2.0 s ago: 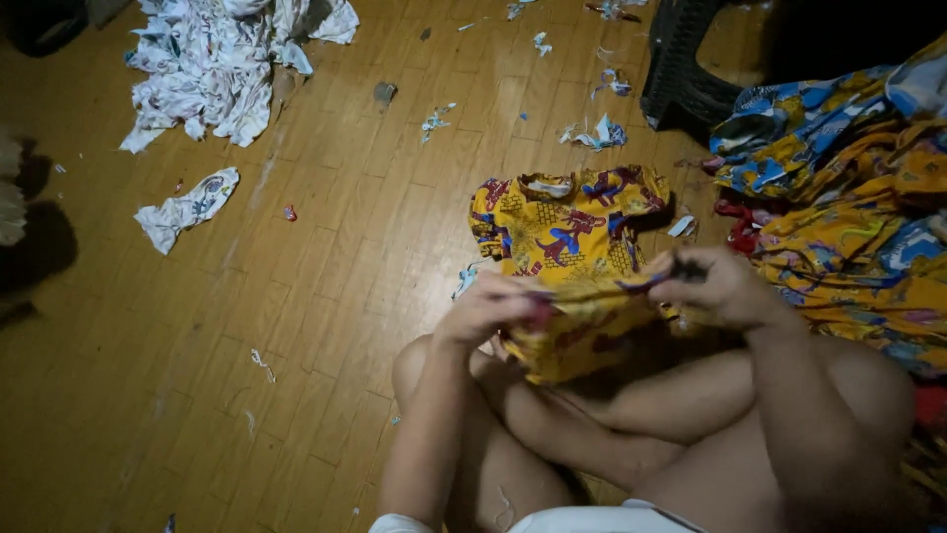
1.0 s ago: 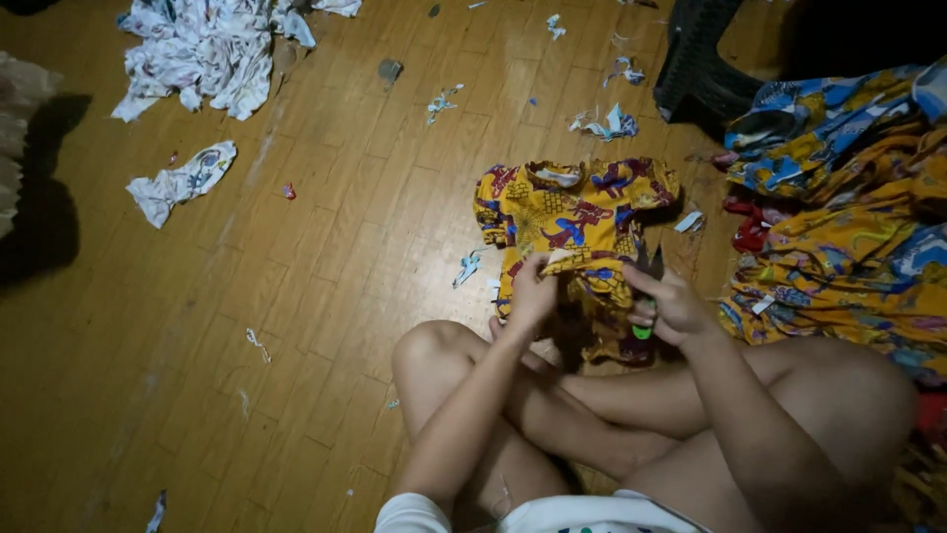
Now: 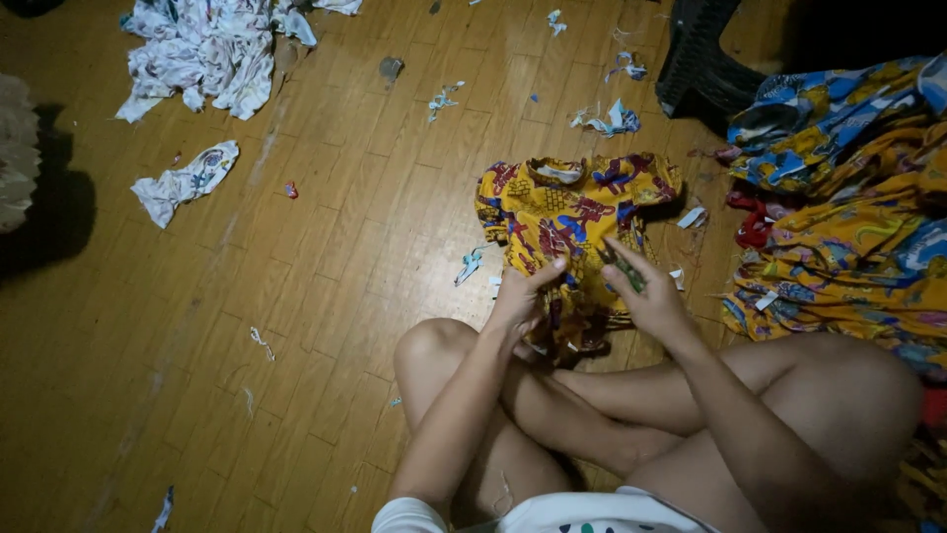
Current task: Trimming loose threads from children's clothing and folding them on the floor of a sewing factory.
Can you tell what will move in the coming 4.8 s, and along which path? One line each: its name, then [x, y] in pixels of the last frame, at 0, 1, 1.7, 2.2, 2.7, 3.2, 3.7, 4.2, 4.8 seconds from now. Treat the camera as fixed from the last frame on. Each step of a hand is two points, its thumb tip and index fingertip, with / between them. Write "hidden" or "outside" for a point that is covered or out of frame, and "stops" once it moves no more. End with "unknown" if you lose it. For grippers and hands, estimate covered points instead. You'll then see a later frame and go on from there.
yellow Spider-Man print child's shirt: [570, 289] [566, 287] [598, 334] [586, 300] [601, 302] [572, 287] [563, 286] [564, 289] [577, 310]
green-handled thread snips: [624, 268] [625, 275] [620, 303] [632, 280] [659, 268] [639, 267] [612, 273] [609, 277] [634, 272]
left hand: [563, 261]/[553, 251] [589, 288]/[573, 269] [567, 308]/[574, 304] [567, 280]/[562, 270] [577, 287]/[575, 299] [566, 259]/[546, 248] [577, 268]/[557, 251] [576, 270]/[561, 249] [574, 315]/[555, 314]
right hand: [606, 271]/[607, 241] [596, 281]/[607, 253] [591, 345]/[582, 272] [587, 307]/[606, 267] [633, 242]/[642, 257] [616, 262]/[626, 232] [599, 282]/[604, 258] [598, 285]/[600, 266] [600, 275]/[609, 276]

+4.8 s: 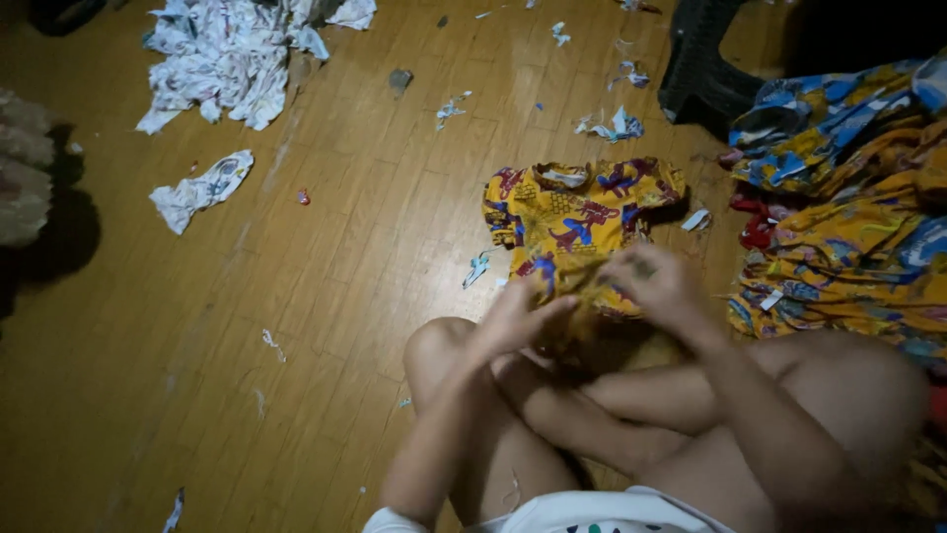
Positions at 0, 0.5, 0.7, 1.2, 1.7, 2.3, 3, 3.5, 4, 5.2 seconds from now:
yellow Spider-Man print child's shirt: [580, 303] [474, 363] [466, 381] [440, 395] [574, 253] [592, 247] stops
green-handled thread snips: [638, 266] [602, 273] [581, 361] [656, 252] [738, 133] hidden hidden hidden hidden [862, 193]
yellow garment with pink and blue print: [836, 271] [836, 271] [836, 271] [836, 271] [836, 271] [836, 271] [816, 259] [729, 296] [927, 225] [858, 240]
left hand: [578, 308]/[559, 308] [401, 332]/[388, 305] [443, 440]/[408, 396] [350, 447]/[364, 431] [406, 212]/[400, 186] [514, 325]/[524, 308] [574, 291]/[576, 275] [684, 327]/[676, 315] [663, 422]/[669, 408] [647, 306]/[629, 265]
right hand: [603, 269]/[612, 271] [578, 279]/[572, 285] [559, 381]/[564, 377] [558, 372]/[551, 359] [729, 146]/[744, 112] [683, 327]/[688, 302] [828, 216]/[854, 244] [794, 263]/[775, 249] outside [777, 224]/[770, 207]

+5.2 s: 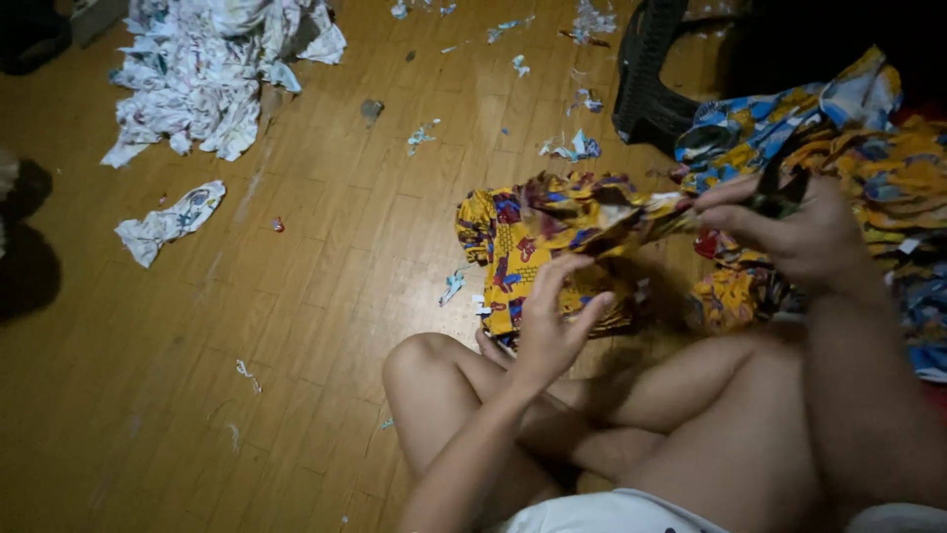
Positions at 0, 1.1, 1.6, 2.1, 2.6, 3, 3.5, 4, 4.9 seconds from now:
green-handled thread snips: [777, 190] [609, 394] [577, 333] [633, 260] [629, 278] [602, 297] [595, 283] stops
yellow Spider-Man print child's shirt: [621, 225] [486, 403] [490, 412] [581, 325] [569, 307] [558, 305] [548, 308] stops
left hand: [607, 299]/[589, 262] [394, 443]/[400, 426] [444, 347]/[446, 347] [543, 317]/[544, 299] [539, 293]/[536, 281] [543, 272]/[539, 279] [541, 273]/[523, 256] [544, 272]/[523, 255] [554, 280]/[531, 260]
right hand: [712, 220]/[706, 206] [606, 421]/[593, 415] [561, 356]/[554, 354] [606, 273]/[604, 264] [606, 275]/[614, 272] [585, 292]/[584, 289] [574, 292]/[584, 268] [572, 294]/[580, 273] [576, 284]/[584, 268]

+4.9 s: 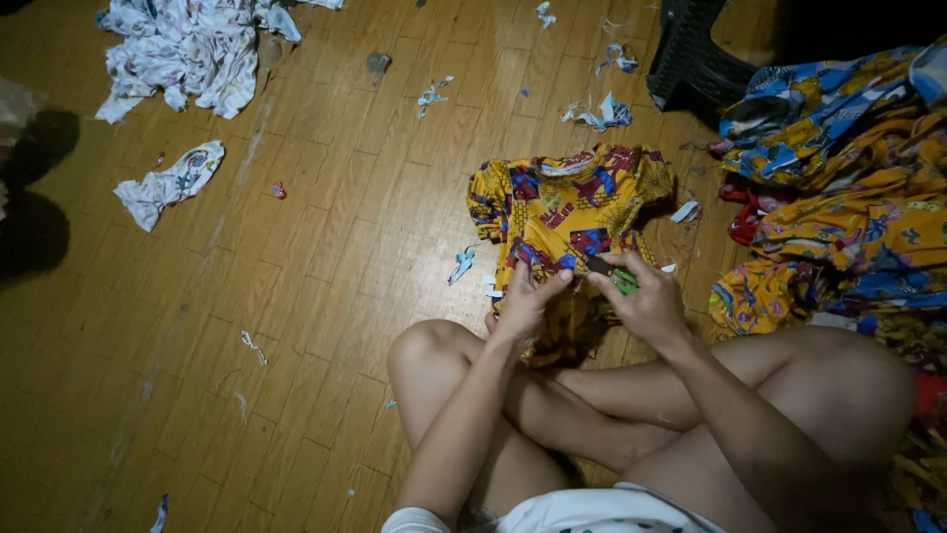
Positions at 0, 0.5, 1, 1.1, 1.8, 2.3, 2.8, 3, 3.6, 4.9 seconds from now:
green-handled thread snips: [613, 274] [616, 274] [607, 279] [609, 277] [598, 174] [589, 177] [637, 253] [657, 286] [625, 286] [641, 256]
yellow Spider-Man print child's shirt: [564, 303] [564, 300] [562, 301] [563, 302] [559, 299] [643, 341] [612, 335] [611, 328] [589, 324] [593, 308]
left hand: [570, 272]/[545, 248] [557, 265]/[536, 249] [564, 269]/[542, 248] [563, 270]/[541, 249] [566, 266]/[544, 252] [717, 297]/[668, 282] [586, 355]/[573, 350] [594, 340]/[580, 346] [607, 308]/[594, 313] [560, 265]/[555, 267]
right hand: [594, 277]/[604, 261] [592, 279]/[601, 261] [588, 286]/[595, 268] [591, 283]/[597, 270] [590, 182]/[598, 169] [581, 186]/[595, 167] [619, 349]/[620, 338] [641, 326]/[636, 318] [609, 330]/[589, 292] [614, 266]/[609, 262]

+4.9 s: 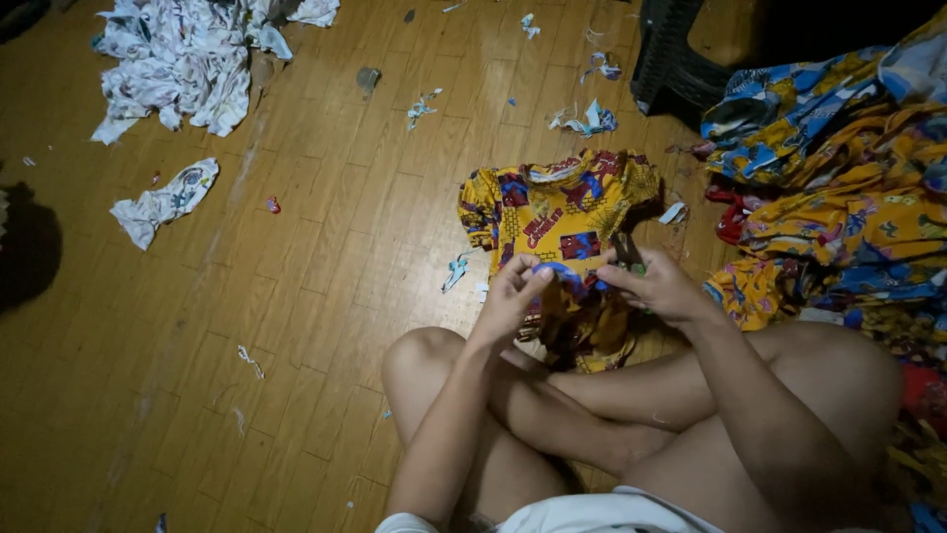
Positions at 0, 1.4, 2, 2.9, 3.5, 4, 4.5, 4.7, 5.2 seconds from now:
green-handled thread snips: [630, 259] [594, 286] [593, 290] [586, 302] stops
yellow Spider-Man print child's shirt: [584, 311] [580, 322] [580, 322] [580, 328] stops
left hand: [551, 270]/[546, 272] [565, 293]/[541, 234] [564, 296]/[534, 233] [578, 318]/[541, 239] [575, 317]/[545, 237] [574, 318]/[545, 233] [577, 321]/[556, 234] stops
right hand: [605, 269]/[600, 265] [580, 298]/[575, 276] [579, 300]/[577, 279] [581, 315]/[579, 301] [581, 311]/[580, 303] [582, 318]/[581, 302] stops

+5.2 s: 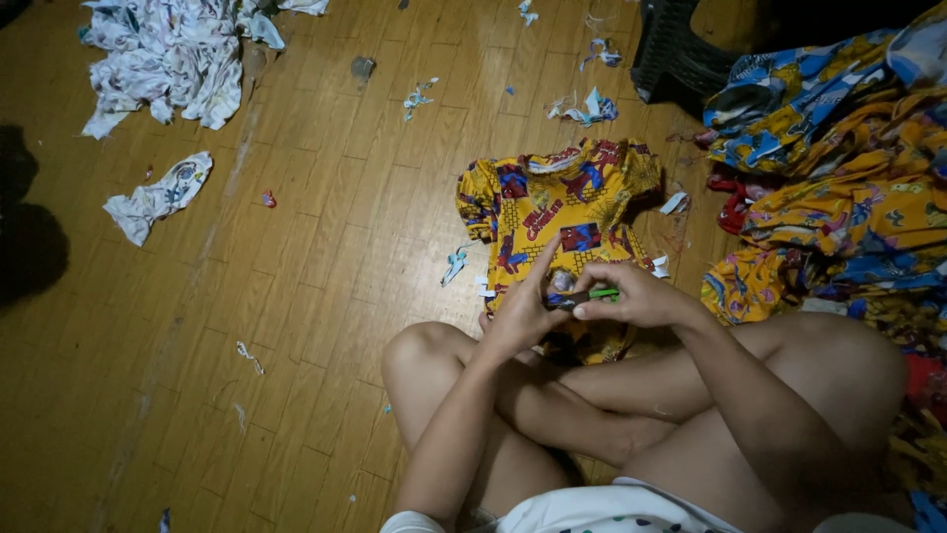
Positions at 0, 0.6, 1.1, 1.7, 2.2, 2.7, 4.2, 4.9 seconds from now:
green-handled thread snips: [589, 295] [600, 288] [610, 264] [604, 285] [603, 261] [604, 266] [596, 265] [613, 267]
yellow Spider-Man print child's shirt: [580, 324] [579, 322] [578, 309] [566, 310] [552, 290] [551, 289] [552, 290] [558, 307]
left hand: [572, 314]/[559, 229] [574, 314]/[564, 232] [561, 304]/[549, 249] [531, 265]/[547, 271] [533, 241]/[524, 249] [534, 244]/[521, 263] [562, 247]/[535, 272] [570, 292]/[539, 322]
right hand: [578, 317]/[580, 303] [584, 302]/[587, 297] [588, 283]/[588, 273] [576, 263]/[580, 273] [579, 271]/[590, 244] [586, 271]/[588, 257] [577, 276]/[583, 256] [577, 278]/[590, 276]

